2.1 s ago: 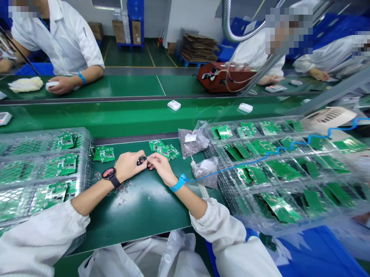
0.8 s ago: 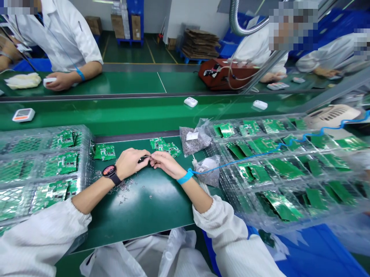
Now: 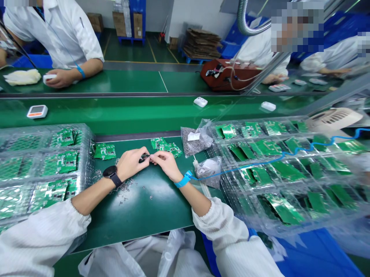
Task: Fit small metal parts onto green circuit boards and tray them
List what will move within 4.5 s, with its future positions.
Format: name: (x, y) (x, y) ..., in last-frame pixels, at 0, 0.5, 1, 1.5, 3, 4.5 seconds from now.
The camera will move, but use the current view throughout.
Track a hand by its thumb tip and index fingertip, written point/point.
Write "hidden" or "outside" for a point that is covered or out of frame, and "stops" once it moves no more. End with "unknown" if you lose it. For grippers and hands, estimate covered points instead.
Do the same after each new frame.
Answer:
green circuit board: (145, 157) (144, 156) (146, 157) (146, 158) (138, 148) (134, 149)
left hand: (148, 158)/(147, 157) (152, 157)/(148, 155) (153, 159)/(150, 156) (152, 160)/(148, 159) (145, 147)/(144, 147) (145, 148)/(141, 146)
right hand: (150, 156)/(151, 160) (152, 154)/(151, 159) (151, 156)/(151, 161) (150, 156)/(152, 161) (133, 170)/(132, 170) (143, 151)/(143, 153)

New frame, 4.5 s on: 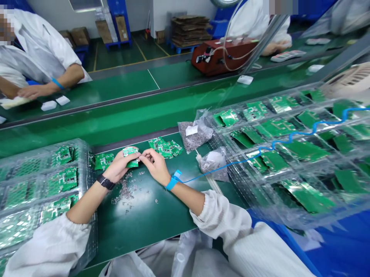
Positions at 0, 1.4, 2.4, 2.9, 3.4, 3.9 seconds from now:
green circuit board: (131, 156) (139, 158) (139, 158) (167, 143) (160, 144) hidden
green circuit board: (106, 161) (106, 161) (106, 161) (111, 160) (116, 159) (122, 154)
left hand: (141, 153)/(138, 151) (142, 159)/(148, 151) (144, 160)/(147, 150) (122, 161)/(124, 148) (121, 158)/(115, 153) (126, 144)/(124, 147)
right hand: (140, 157)/(141, 158) (146, 156)/(147, 158) (145, 157)/(147, 159) (168, 141)/(171, 144) (140, 173)/(141, 171) (140, 163)/(142, 165)

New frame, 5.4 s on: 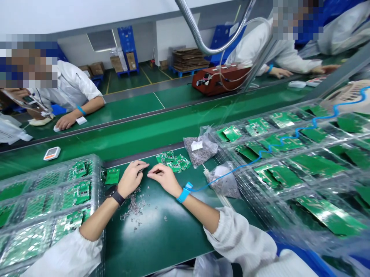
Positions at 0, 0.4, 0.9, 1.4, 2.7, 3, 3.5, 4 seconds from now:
green circuit board: (140, 171) (144, 168) (146, 173) (149, 171) (152, 166) (152, 167) (150, 169) hidden
left hand: (141, 171)/(150, 166) (146, 169)/(150, 163) (149, 172)/(153, 167) (148, 173)/(153, 166) (147, 169)/(154, 159) (148, 171)/(153, 160) stops
right hand: (148, 174)/(149, 174) (150, 171)/(149, 171) (150, 170)/(152, 171) (151, 171)/(153, 171) (153, 170)/(154, 171) (153, 169)/(156, 169) (153, 169)/(159, 169) (152, 170)/(161, 171)

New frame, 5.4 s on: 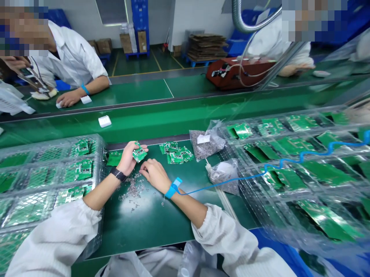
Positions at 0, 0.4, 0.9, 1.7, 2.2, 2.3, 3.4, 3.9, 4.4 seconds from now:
green circuit board: (139, 154) (135, 150) (144, 154) (148, 158) (147, 157) (147, 156) hidden hidden hidden
left hand: (140, 146)/(137, 144) (143, 145)/(139, 143) (149, 155)/(150, 149) (153, 162)/(157, 153) stops
right hand: (140, 170)/(142, 172) (147, 161)/(147, 163) (151, 156)/(151, 155) (154, 154)/(159, 157) (152, 156)/(158, 156) (152, 155)/(158, 154) (146, 150)/(151, 150) (146, 151)/(151, 150) (149, 154)/(152, 156)

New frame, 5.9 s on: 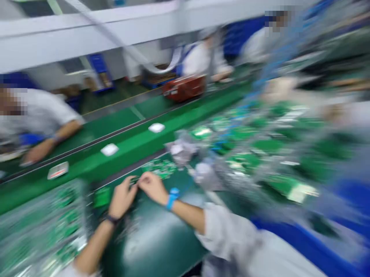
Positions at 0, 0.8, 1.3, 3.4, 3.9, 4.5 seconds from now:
green circuit board: (134, 182) (137, 191) (127, 192) (131, 195) (132, 193) (127, 192)
right hand: (134, 186)/(137, 190) (134, 195)/(139, 193) (133, 187)/(135, 191) unknown

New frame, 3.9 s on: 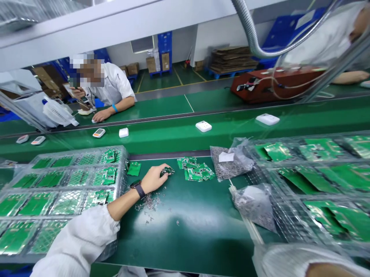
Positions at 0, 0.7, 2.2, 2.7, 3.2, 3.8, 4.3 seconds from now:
green circuit board: (167, 171) (164, 167) (166, 169) (165, 169) (160, 164) (164, 169) (166, 170)
left hand: (167, 173)/(172, 171) (173, 172)/(170, 171) (171, 173)/(170, 174) (171, 173)/(169, 174) (168, 162)/(164, 163) (172, 166)/(169, 169) (172, 172)/(171, 171)

